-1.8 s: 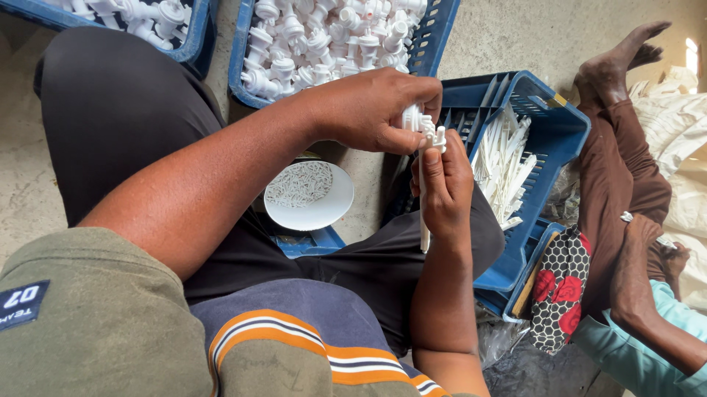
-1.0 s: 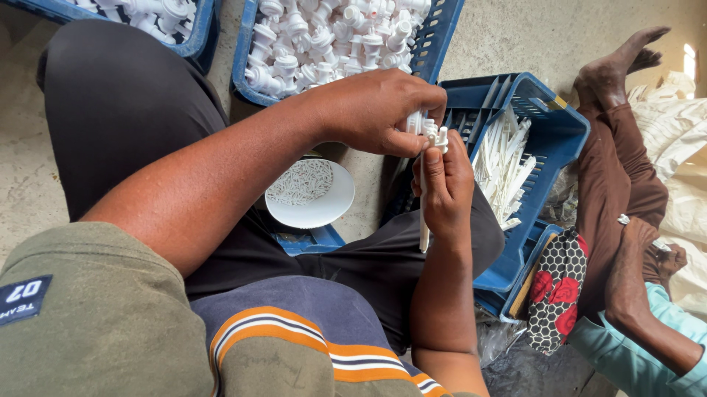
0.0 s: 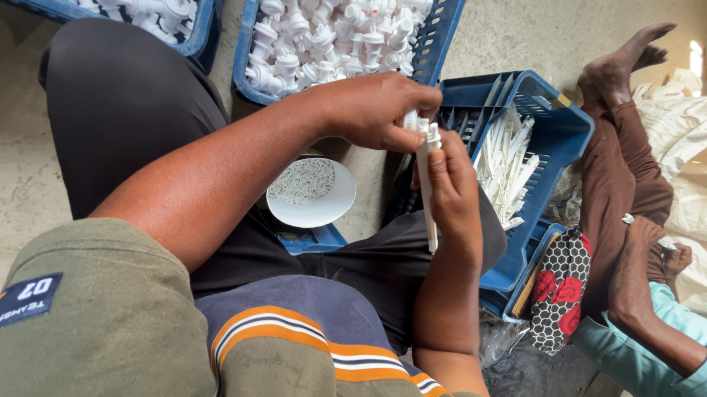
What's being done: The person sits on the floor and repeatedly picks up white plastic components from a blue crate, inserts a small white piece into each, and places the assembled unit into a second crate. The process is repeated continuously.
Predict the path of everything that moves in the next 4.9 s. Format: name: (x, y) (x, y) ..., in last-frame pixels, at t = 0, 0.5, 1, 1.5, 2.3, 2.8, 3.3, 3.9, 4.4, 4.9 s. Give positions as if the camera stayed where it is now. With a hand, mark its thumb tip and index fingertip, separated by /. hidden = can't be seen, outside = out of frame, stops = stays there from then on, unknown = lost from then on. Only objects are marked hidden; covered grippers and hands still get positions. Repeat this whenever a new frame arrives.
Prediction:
white plastic valve body: (413, 122) (411, 124) (408, 126) (408, 124) (408, 126) (418, 132) (420, 134) (420, 133) (423, 136) (427, 135)
white plastic lever arm: (426, 190) (426, 191) (424, 194) (418, 184) (420, 200) (423, 195) (421, 194) (420, 194) (422, 186) (441, 148)
small white pin: hidden hidden (440, 147) (419, 142) (422, 146) (424, 149) (425, 148) (422, 147) (429, 147) (431, 149)
left hand: (418, 148)/(418, 120) (411, 146)/(415, 122) (413, 153)/(412, 124) (407, 151)/(413, 120) (409, 157)/(413, 123) (414, 162)/(420, 126) (417, 163)/(422, 124) (420, 161)/(419, 125) (416, 160)/(439, 115) (418, 161)/(437, 121)
right hand: (433, 146)/(415, 138) (452, 147)/(442, 126) (444, 150)/(454, 151) (416, 144)/(420, 146) (410, 155)/(415, 151) (423, 159)/(437, 134) (425, 159)/(432, 154) (421, 155)/(427, 148) (428, 157)/(441, 167) (427, 155)/(445, 136)

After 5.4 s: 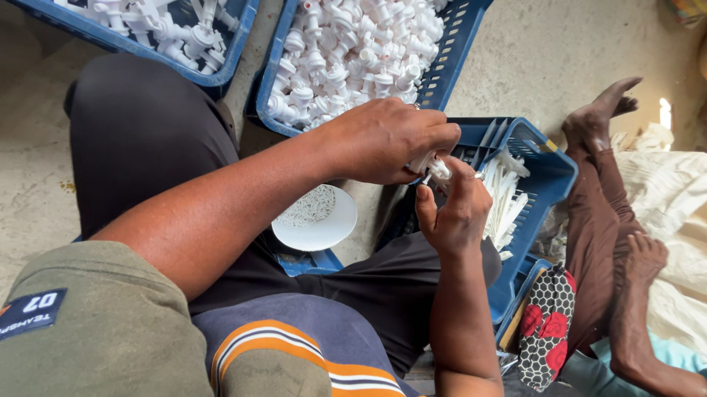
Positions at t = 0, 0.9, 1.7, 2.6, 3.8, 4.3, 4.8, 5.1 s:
white plastic valve body: hidden hidden hidden hidden (454, 108) (440, 115) (438, 119) (440, 122)
white plastic lever arm: hidden hidden hidden hidden (468, 209) (461, 184) (458, 194) (455, 192)
left hand: (420, 173)/(438, 147) (424, 173)/(441, 146) outside (314, 59)/(312, 53) (462, 141)/(486, 91) (443, 142)/(470, 114) (443, 143)/(469, 118) (454, 148)/(468, 121)
right hand: (419, 179)/(444, 156) (428, 168)/(445, 158) (507, 140)/(509, 136) (456, 219)/(476, 226) (476, 165)/(487, 131) (459, 156)/(464, 131) stops

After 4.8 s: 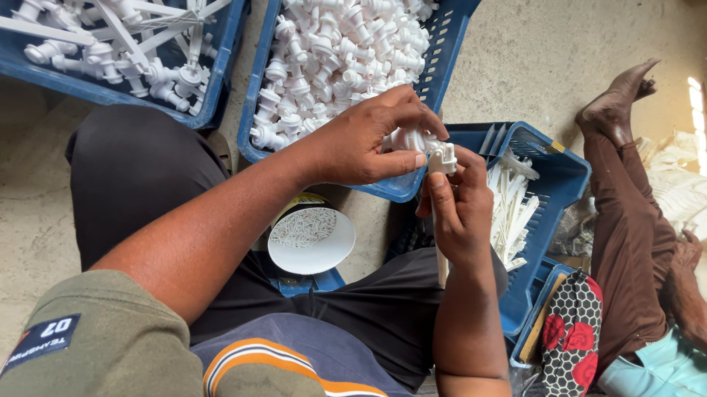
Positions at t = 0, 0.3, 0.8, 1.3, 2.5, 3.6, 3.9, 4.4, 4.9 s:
white plastic valve body: (409, 141) (410, 144) (417, 154) (411, 154) (396, 160) (395, 153) (396, 151) (397, 153) (397, 157)
white plastic lever arm: (441, 210) (437, 207) (438, 173) (435, 216) (414, 183) (413, 183) (419, 181) (423, 214) (424, 214)
left hand: (415, 163)/(438, 137) (425, 167)/(438, 140) (433, 180)/(436, 147) (418, 190)/(438, 143) (391, 179)/(401, 151) (400, 182)/(403, 155) (405, 177)/(406, 149) (409, 175)/(405, 154) (408, 179)/(400, 160)
right hand: (436, 173)/(440, 151) (431, 171)/(440, 150) (421, 170)/(438, 149) (426, 173)/(425, 158) (395, 184)/(403, 170) (396, 188)/(405, 174) (404, 182)/(410, 174) stops

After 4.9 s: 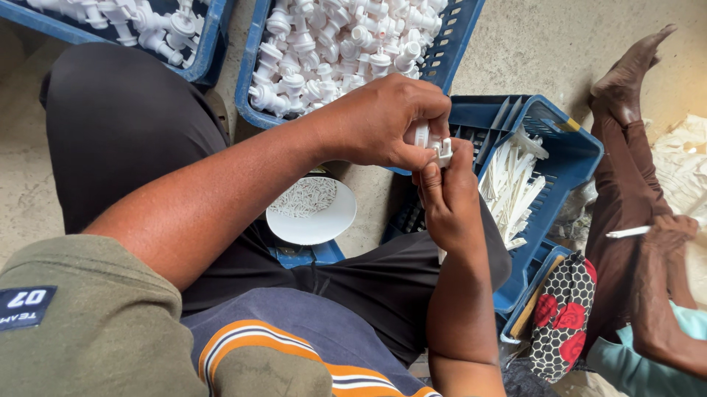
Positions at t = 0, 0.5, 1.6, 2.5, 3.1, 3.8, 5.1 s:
white plastic lever arm: (441, 198) (435, 211) (429, 195) (434, 196) (428, 171) (431, 178) (429, 181)
left hand: (431, 160)/(423, 139) (420, 156)/(422, 134) (415, 140)/(419, 122) (419, 144)/(423, 124) (416, 150)/(420, 129) stops
right hand: (427, 159)/(431, 153) (423, 155)/(421, 154) (300, 208)/(295, 206) (287, 206)/(282, 203) (382, 223)/(370, 211) (429, 143)/(437, 148) (419, 150)/(429, 142)

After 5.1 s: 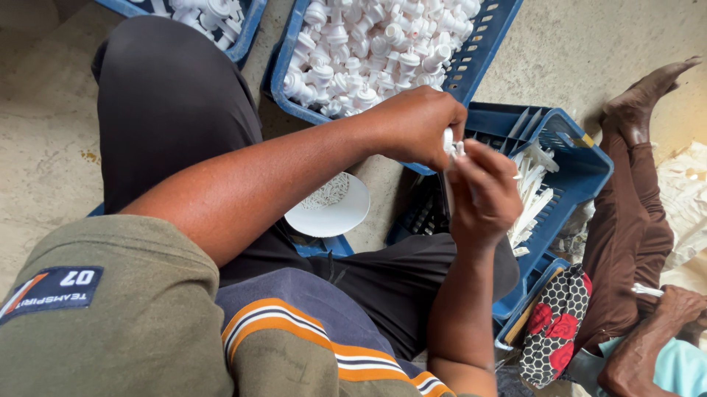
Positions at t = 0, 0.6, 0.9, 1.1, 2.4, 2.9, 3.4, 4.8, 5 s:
white plastic valve body: (450, 141) (456, 151) (455, 161) (456, 164) hidden hidden hidden hidden hidden
white plastic lever arm: (450, 193) (468, 168) (469, 175) (469, 182) hidden hidden hidden hidden hidden
small white pin: hidden (459, 169) (455, 179) (456, 184) hidden hidden hidden hidden hidden
white plastic lever arm: hidden hidden hidden hidden hidden hidden hidden (516, 180) (480, 162)
left hand: (443, 164)/(448, 141) (447, 172)/(463, 142) (447, 182)/(466, 149) (444, 187)/(472, 146) outside (388, 58)/(378, 34) (453, 112)/(448, 80) (456, 56)/(448, 36) (403, 61)/(406, 51)
right hand: (448, 163)/(459, 156) (458, 172)/(458, 160) (448, 182)/(469, 165) (450, 182)/(472, 169) (568, 162)/(578, 156) (497, 216)/(494, 218) (458, 224)/(453, 225) (499, 204)/(493, 183) (470, 183)/(460, 166)

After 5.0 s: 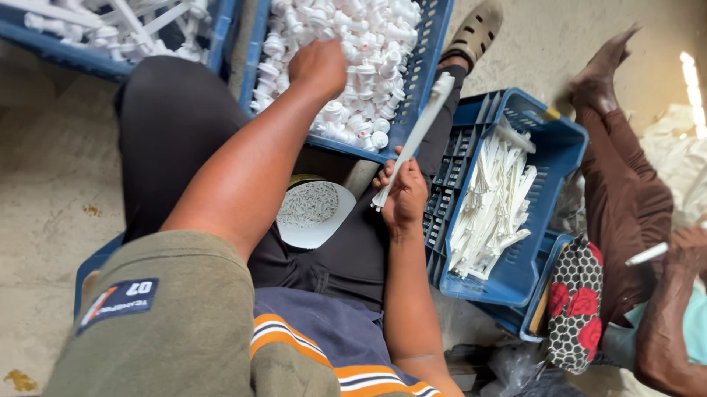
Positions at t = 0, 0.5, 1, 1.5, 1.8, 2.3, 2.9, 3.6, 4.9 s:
white plastic valve body: hidden hidden (367, 86) (512, 99) (507, 82) (458, 71) (450, 87) (449, 104) (460, 107)
white plastic lever arm: (414, 139) (422, 137) (451, 170) (561, 197) (565, 152) (481, 143) (464, 138) (459, 143) (475, 133)
left hand: (330, 68)/(332, 59) (323, 101)/(329, 94) (375, 104)/(371, 72) (518, 133)/(529, 88) (519, 104)/(532, 60) (470, 96)/(469, 61) (461, 105)/(472, 85) (461, 118)/(466, 106) (470, 124)/(478, 103)
right hand: (410, 159)/(400, 147) (409, 148)/(399, 141) (435, 180)/(433, 168) (536, 212)/(540, 192) (558, 165)/(562, 141) (477, 140)/(480, 125) (449, 144)/(470, 105) (446, 142)/(464, 117) (465, 135)/(480, 116)

